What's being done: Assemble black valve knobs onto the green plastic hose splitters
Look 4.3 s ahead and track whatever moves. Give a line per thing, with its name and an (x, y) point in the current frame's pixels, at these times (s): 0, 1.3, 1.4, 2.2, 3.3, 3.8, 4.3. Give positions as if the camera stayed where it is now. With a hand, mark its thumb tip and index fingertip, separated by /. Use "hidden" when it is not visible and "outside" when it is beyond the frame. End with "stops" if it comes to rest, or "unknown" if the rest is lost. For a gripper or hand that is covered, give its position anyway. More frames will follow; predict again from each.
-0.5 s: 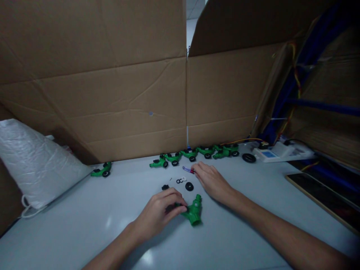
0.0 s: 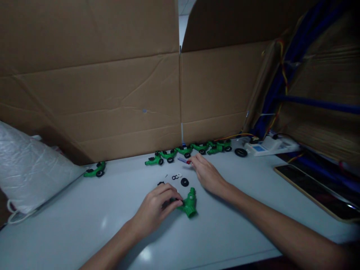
green Y-shaped hose splitter: (189, 205) (188, 209) (188, 209) (187, 210) (187, 210) (192, 215) (194, 217)
purple-handled screwdriver: (188, 162) (178, 181) (177, 181) (176, 179) (180, 183) (178, 187) (178, 196)
left hand: (182, 205)/(183, 204) (182, 203)/(183, 204) (182, 203)/(183, 204) (182, 204)/(183, 205) (183, 206)/(183, 207) (187, 213)/(187, 213) (189, 215)/(190, 215)
right hand: (197, 166)/(188, 164) (177, 184)/(180, 187) (177, 185)/(179, 188) (176, 185)/(174, 175) (179, 179)/(180, 173) (178, 180)/(173, 180) (179, 186)/(176, 193)

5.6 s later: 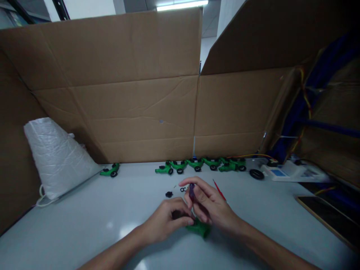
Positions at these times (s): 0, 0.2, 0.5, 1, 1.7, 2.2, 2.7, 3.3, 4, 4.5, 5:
right hand: (192, 188)/(183, 190) (192, 189)/(184, 193) (190, 196)/(184, 196) (188, 194)/(183, 196) (188, 194)/(183, 197) (187, 199)/(185, 199) (190, 202)/(186, 200) (193, 191)/(187, 194) (190, 201)/(191, 197) stops

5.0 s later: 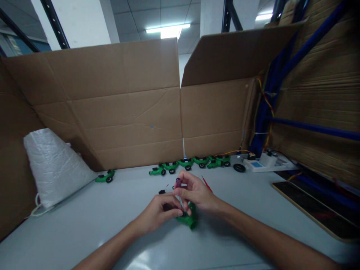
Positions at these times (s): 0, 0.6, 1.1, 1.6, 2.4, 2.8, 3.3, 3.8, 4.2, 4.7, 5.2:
purple-handled screwdriver: (179, 190) (181, 190) (176, 190) (176, 190) (178, 188) (176, 191) (178, 190) (183, 185) (198, 171) (198, 184) (200, 183)
left hand: (184, 213)/(184, 215) (183, 215)/(182, 216) (184, 215)/(186, 215) (184, 214)/(183, 216) (183, 215)/(182, 216) (183, 216)/(182, 217) (184, 217)/(182, 218) (182, 216)/(181, 216) (179, 217)/(180, 215) (155, 179)/(143, 188) (148, 179)/(141, 186)
right hand: (175, 191)/(179, 187) (174, 190)/(181, 189) (176, 186)/(172, 190) (173, 191)/(175, 193) (178, 190)/(174, 175) (175, 185)/(172, 180) (174, 189)/(175, 181) (182, 179)/(182, 171) (192, 167)/(191, 168) (193, 175)/(193, 175) (195, 177)/(195, 177)

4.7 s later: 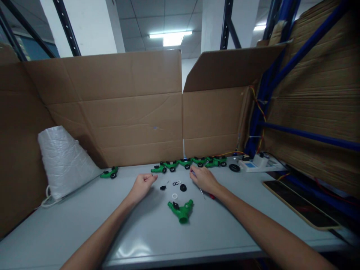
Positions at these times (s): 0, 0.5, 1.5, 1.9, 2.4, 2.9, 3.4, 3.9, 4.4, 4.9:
left hand: (158, 174)/(147, 183) (151, 175)/(144, 181) (139, 169)/(137, 174) (143, 169)/(141, 175) (148, 169)/(144, 176) (166, 181)/(161, 183) (166, 187)/(163, 188) (164, 184)/(162, 186) (162, 182)/(161, 184) (163, 181)/(162, 184)
right hand: (192, 173)/(192, 173) (194, 175)/(194, 175) (192, 171)/(193, 172) (193, 172)/(190, 171) (192, 172)/(192, 175) (189, 173)/(188, 176) (186, 177)/(183, 179) (182, 178)/(183, 181) (182, 177)/(183, 181) (179, 179)/(178, 181)

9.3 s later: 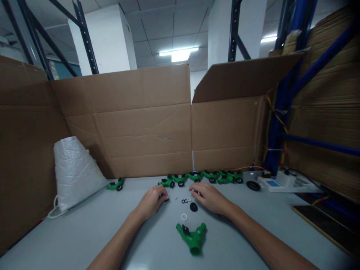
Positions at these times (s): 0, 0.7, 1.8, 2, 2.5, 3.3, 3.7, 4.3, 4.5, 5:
round black cap: (193, 207) (193, 207) (196, 195) (198, 194) (196, 192) (196, 188) (196, 186) (195, 188) (195, 187) (198, 192)
right hand: (193, 193)/(190, 194) (195, 193)/(191, 194) (198, 197)/(193, 196) (198, 195)/(197, 196) (199, 194)/(193, 192) (197, 191)/(195, 189) (198, 191)/(196, 186) (198, 193)/(196, 188) (198, 192)/(195, 188) (197, 192)/(203, 195)

